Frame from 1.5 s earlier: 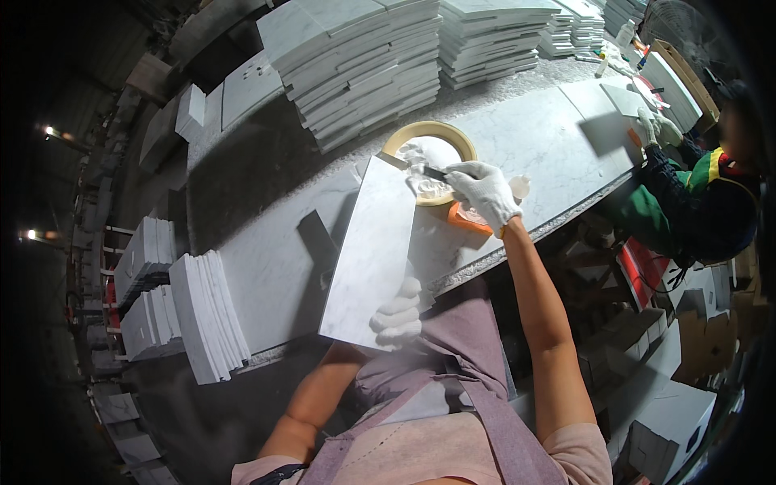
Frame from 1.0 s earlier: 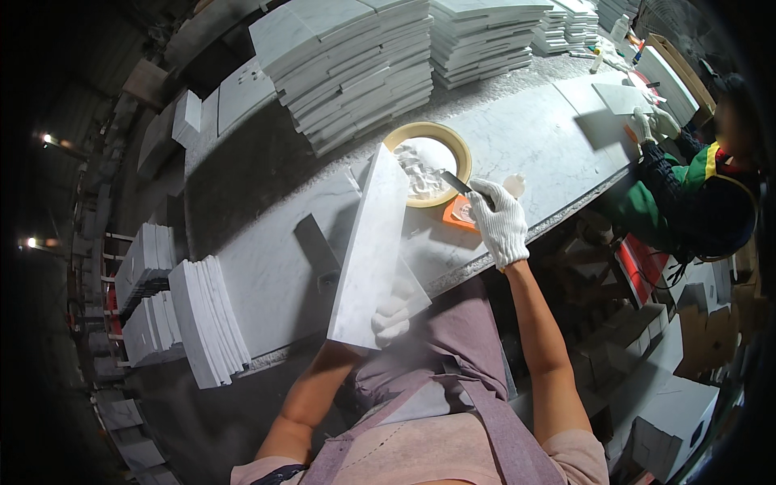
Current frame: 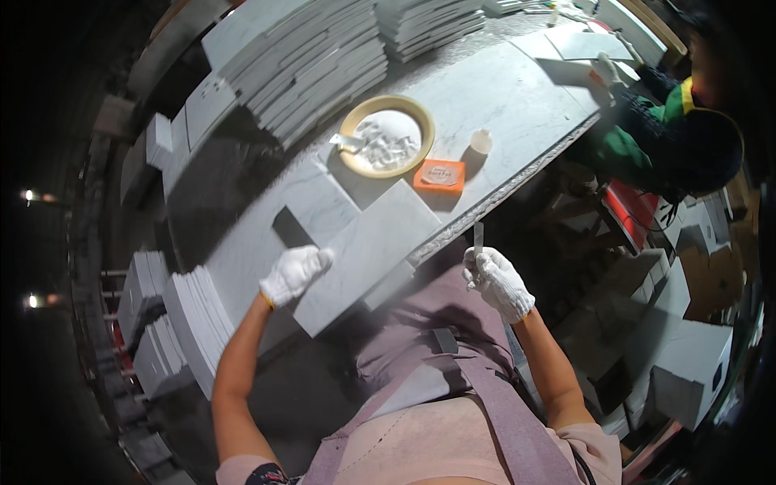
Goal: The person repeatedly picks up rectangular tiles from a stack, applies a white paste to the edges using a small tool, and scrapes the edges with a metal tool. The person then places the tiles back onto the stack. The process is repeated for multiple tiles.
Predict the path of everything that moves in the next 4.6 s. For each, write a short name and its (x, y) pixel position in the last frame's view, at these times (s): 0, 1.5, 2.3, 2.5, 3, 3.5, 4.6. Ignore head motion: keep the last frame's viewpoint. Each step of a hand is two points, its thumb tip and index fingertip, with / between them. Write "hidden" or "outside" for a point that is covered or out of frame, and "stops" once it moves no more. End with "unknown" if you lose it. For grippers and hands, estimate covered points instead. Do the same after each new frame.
thin metal scraper blade: (479, 240) (467, 220) (430, 253) (431, 255) (428, 253) (431, 250) (499, 274)
left hand: (327, 255)/(315, 272) (441, 305)/(433, 268) (385, 234)/(383, 223) (386, 237)/(383, 226) (385, 236)/(382, 227) (386, 236)/(383, 229) (379, 234)/(376, 222)
right hand: (476, 254)/(465, 256) (485, 234)/(479, 219) (465, 246)/(447, 235) (463, 248)/(443, 237) (461, 249)/(442, 238) (463, 245)/(447, 237) (517, 282)/(511, 265)

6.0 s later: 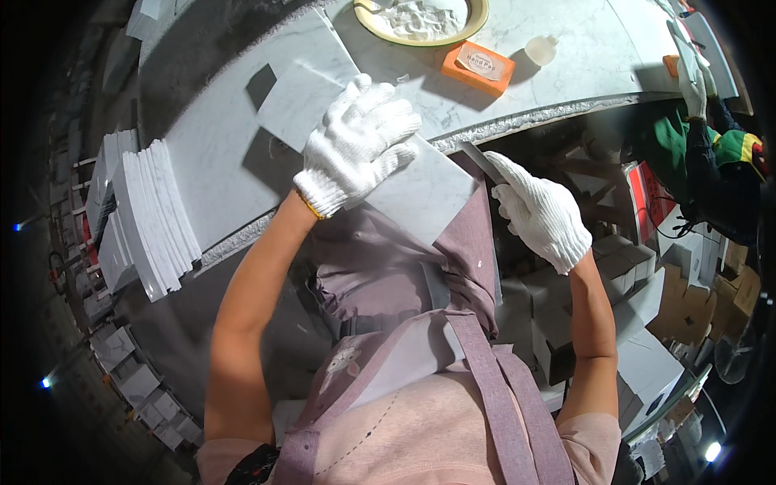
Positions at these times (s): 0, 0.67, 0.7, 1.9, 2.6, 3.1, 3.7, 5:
white rectangular marble tile: (365, 153) (367, 150) (367, 150) (368, 151) (376, 136) (360, 166) (367, 166) (368, 169)
thin metal scraper blade: (483, 164) (467, 176) (467, 176) (512, 175) (433, 188) (540, 180) (459, 134) (462, 144)
left hand: (410, 152)/(411, 120) (412, 146)/(413, 120) (411, 146)/(412, 120) (412, 144)/(412, 123) (403, 144)/(409, 99) (373, 186)/(362, 156) (409, 203)/(408, 128) (405, 201)/(396, 128)
right hand: (508, 193)/(494, 156) (494, 210)/(479, 173) (494, 210)/(479, 173) (523, 206)/(515, 176) (435, 218)/(432, 204) (525, 201)/(518, 183) (494, 155)/(478, 128) (497, 167)/(481, 142)

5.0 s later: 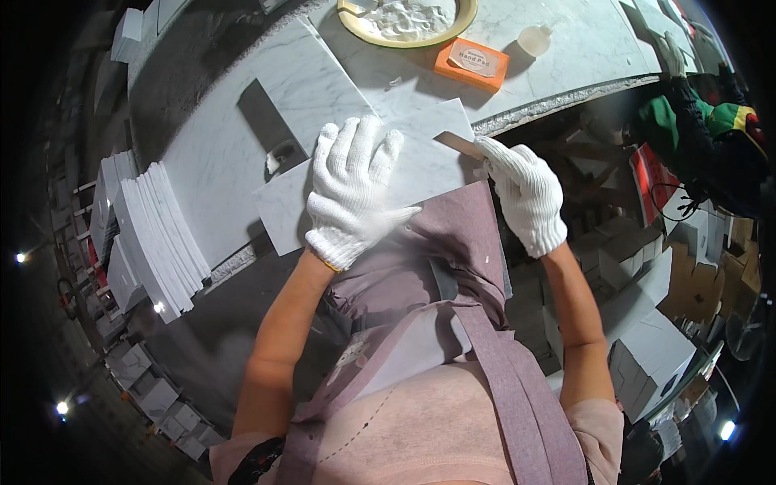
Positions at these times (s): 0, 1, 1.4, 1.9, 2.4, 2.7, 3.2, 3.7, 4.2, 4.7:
thin metal scraper blade: (461, 145) (472, 142) (462, 142) (453, 165) (504, 175) (464, 174) (403, 217) (394, 237) (386, 255) (389, 259)
left hand: (408, 206)/(392, 135) (411, 204)/(391, 131) (413, 203)/(393, 133) (417, 196)/(394, 127) (427, 205)/(406, 141) (452, 229)/(434, 200) (406, 239)/(405, 233) (365, 235)/(377, 224) (385, 246)/(392, 252) (390, 252)/(391, 251)
right hand: (497, 166)/(480, 142) (506, 174)/(492, 143) (500, 170)/(478, 145) (493, 185)/(468, 169) (519, 206)/(522, 171) (486, 219)/(497, 163) (432, 245)/(442, 186) (408, 249)/(406, 197) (386, 262)/(406, 272) (394, 260)/(404, 268)

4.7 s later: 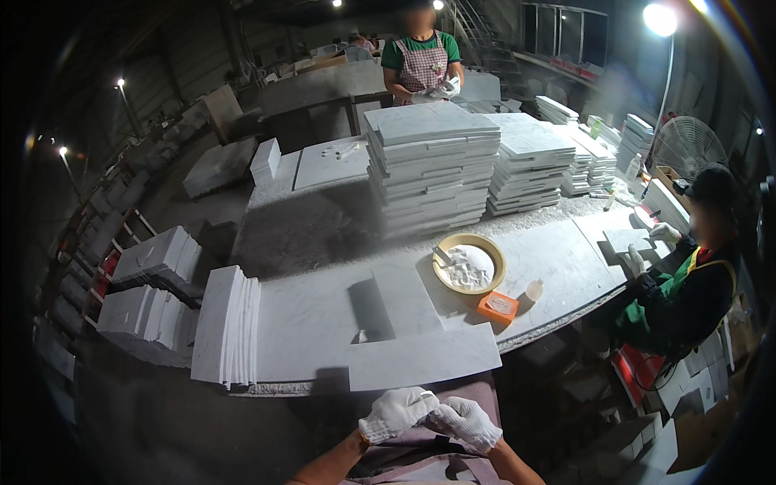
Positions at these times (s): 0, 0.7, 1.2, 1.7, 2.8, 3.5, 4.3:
thin metal scraper blade: (430, 409) (439, 408) (440, 414) (432, 400) (401, 355) (415, 357) (439, 375)
thin metal paste blade: (443, 255) (443, 255) (443, 255) (443, 255) (443, 255) (439, 250) (458, 365)
left hand: (436, 400)/(432, 406) (445, 404)/(444, 410) (446, 397)/(444, 404) (431, 395)/(428, 400) (406, 373)/(413, 367) (414, 377)/(419, 374) (434, 389)/(437, 393)
right hand: (435, 408)/(437, 420) (442, 416)/(441, 424) (449, 415)/(440, 420) (443, 416)/(437, 424) (479, 348)/(472, 351) (432, 257)/(436, 236) (473, 374)/(479, 372)

